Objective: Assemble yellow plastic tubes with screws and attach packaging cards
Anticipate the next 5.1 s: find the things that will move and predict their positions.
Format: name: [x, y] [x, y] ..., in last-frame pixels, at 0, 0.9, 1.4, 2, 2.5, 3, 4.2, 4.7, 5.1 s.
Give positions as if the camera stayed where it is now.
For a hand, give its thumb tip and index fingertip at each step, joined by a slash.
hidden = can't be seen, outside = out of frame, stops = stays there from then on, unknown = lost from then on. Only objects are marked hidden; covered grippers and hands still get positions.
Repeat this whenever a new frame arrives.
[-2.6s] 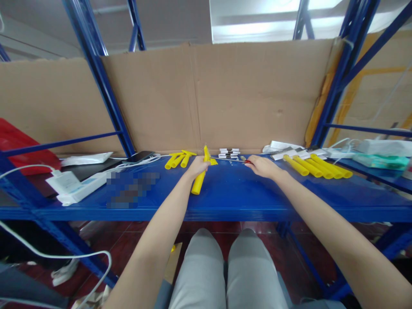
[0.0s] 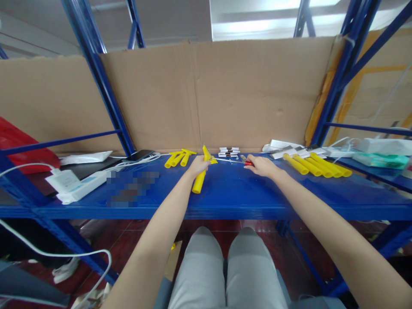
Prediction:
right hand: [245, 165]/[247, 162] [246, 165]/[246, 164] [246, 163]/[246, 164] [246, 164]/[246, 163] [246, 164]/[247, 165] [247, 164]/[249, 162] [248, 169]/[249, 169] [244, 172]/[244, 170] [238, 171]/[237, 168]

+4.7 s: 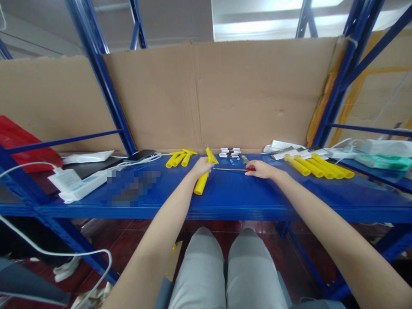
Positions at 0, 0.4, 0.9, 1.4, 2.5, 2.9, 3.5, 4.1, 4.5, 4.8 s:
yellow T-shaped plastic tube: [205, 173] [206, 174] [208, 174] [208, 175] [207, 173] [212, 174] [221, 168] [227, 168] stops
left hand: [212, 166]/[215, 165] [213, 167]/[214, 166] [215, 168]/[215, 169] [215, 169]/[216, 170] [215, 166]/[216, 164] [220, 165]/[219, 163] [228, 158]/[227, 156] [231, 159]/[231, 157] stops
right hand: [245, 173]/[245, 171] [239, 172]/[238, 168] [220, 163]/[220, 164] [220, 162]/[219, 164] [241, 160]/[240, 159] [239, 158]/[238, 158] [232, 162]/[232, 163] [239, 160]/[237, 160] stops

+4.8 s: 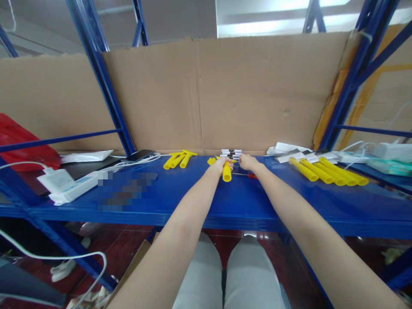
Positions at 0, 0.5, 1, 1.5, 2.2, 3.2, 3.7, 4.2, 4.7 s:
yellow T-shaped plastic tube: [227, 170] [207, 162] [210, 163] [210, 165] [200, 167] [201, 174] stops
red-handled screwdriver: [248, 175] [248, 175] [248, 175] [248, 175] [246, 176] [244, 162] stops
left hand: [232, 161]/[234, 159] [211, 153]/[211, 145] [209, 167]/[216, 163] [211, 170]/[219, 166] [205, 155]/[206, 146] [206, 163]/[206, 159] [208, 165]/[208, 160] stops
right hand: [241, 163]/[238, 162] [237, 162]/[234, 163] [235, 165]/[228, 165] [239, 160]/[231, 159] [249, 180]/[255, 178] [249, 165]/[249, 163] [248, 167]/[250, 165] stops

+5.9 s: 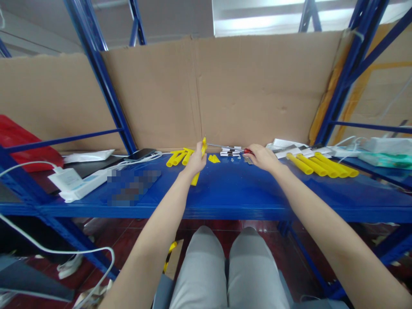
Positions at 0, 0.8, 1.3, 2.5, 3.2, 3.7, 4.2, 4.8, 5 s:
right hand: [245, 153]/[245, 153] [244, 156]/[244, 153] [245, 157]/[247, 155] [242, 159]/[245, 158] stops

